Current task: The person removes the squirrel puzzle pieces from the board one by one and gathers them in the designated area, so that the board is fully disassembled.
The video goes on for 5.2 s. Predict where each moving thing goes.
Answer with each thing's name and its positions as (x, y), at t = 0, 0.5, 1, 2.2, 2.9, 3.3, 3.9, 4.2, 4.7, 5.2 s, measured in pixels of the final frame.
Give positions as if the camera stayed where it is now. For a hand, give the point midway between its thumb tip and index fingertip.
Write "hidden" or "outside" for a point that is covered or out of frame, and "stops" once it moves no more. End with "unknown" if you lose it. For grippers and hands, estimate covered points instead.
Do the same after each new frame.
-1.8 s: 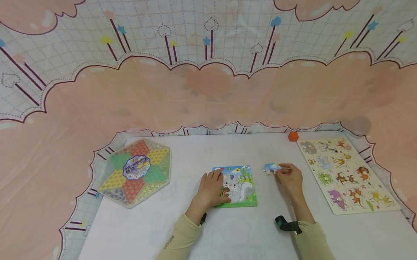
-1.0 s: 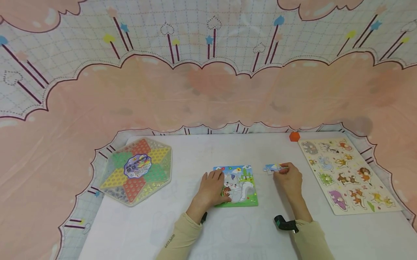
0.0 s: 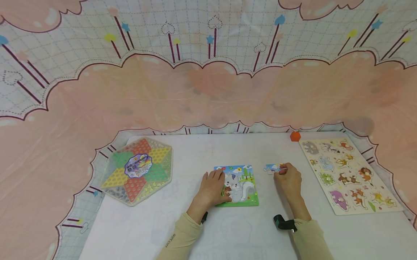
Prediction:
squirrel face puzzle piece: (235, 184) (235, 184) (235, 184) (235, 183) (234, 185) (235, 184) (252, 181) (263, 180) (272, 179) (277, 181)
right hand: (274, 171) (274, 171) (261, 171) (231, 185) (226, 186) (230, 187) (246, 183) (257, 182) (268, 183) (272, 184)

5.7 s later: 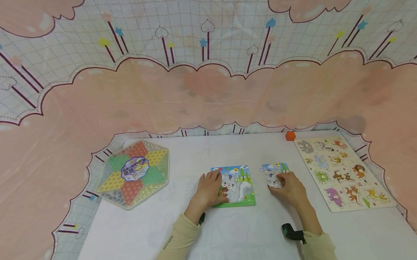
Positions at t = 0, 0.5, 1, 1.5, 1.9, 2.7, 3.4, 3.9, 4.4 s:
squirrel body puzzle piece: (234, 196) (234, 196) (234, 196) (234, 196) (233, 196) (234, 196) (238, 194) (254, 195) (267, 195)
right hand: (269, 184) (269, 183) (260, 179) (238, 191) (231, 196) (230, 198) (236, 195) (251, 195) (264, 196)

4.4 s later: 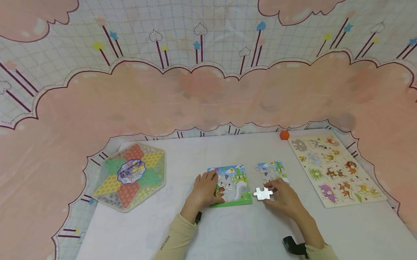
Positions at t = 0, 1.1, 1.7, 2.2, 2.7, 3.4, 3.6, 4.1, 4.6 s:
squirrel body puzzle piece: (263, 194) (274, 196) (275, 195) hidden hidden (273, 195) stops
right hand: (260, 194) (270, 197) (270, 196) (257, 182) (233, 183) (215, 180) stops

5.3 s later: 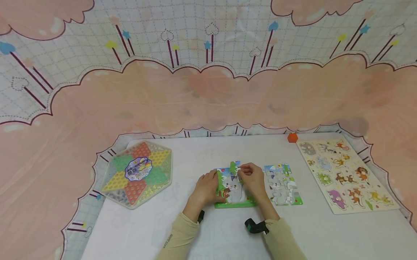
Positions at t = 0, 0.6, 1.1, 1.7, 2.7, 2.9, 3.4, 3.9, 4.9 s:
tree and sky puzzle piece: (235, 168) (254, 167) (258, 171) stops
right hand: (235, 170) (255, 168) (259, 171) (260, 173) (258, 174) (258, 173) (249, 175) (229, 183) (222, 186)

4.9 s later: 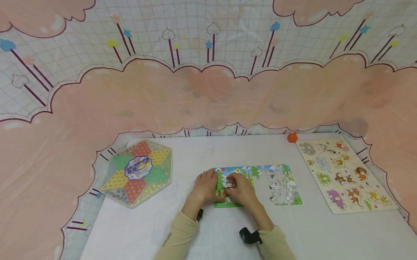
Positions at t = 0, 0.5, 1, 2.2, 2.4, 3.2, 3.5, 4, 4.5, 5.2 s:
squirrel cheek and grass puzzle piece: (225, 183) (225, 183) (226, 182) (255, 180) (259, 179) (262, 183) stops
right hand: (222, 185) (221, 185) (223, 184) (250, 182) (255, 181) (259, 184) (259, 183) (260, 184) (271, 191) (271, 194)

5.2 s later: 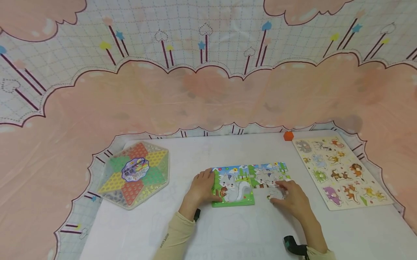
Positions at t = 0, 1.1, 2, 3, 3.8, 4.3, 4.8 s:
right hand: (268, 192) (266, 194) (238, 185) (219, 193) (218, 197) stops

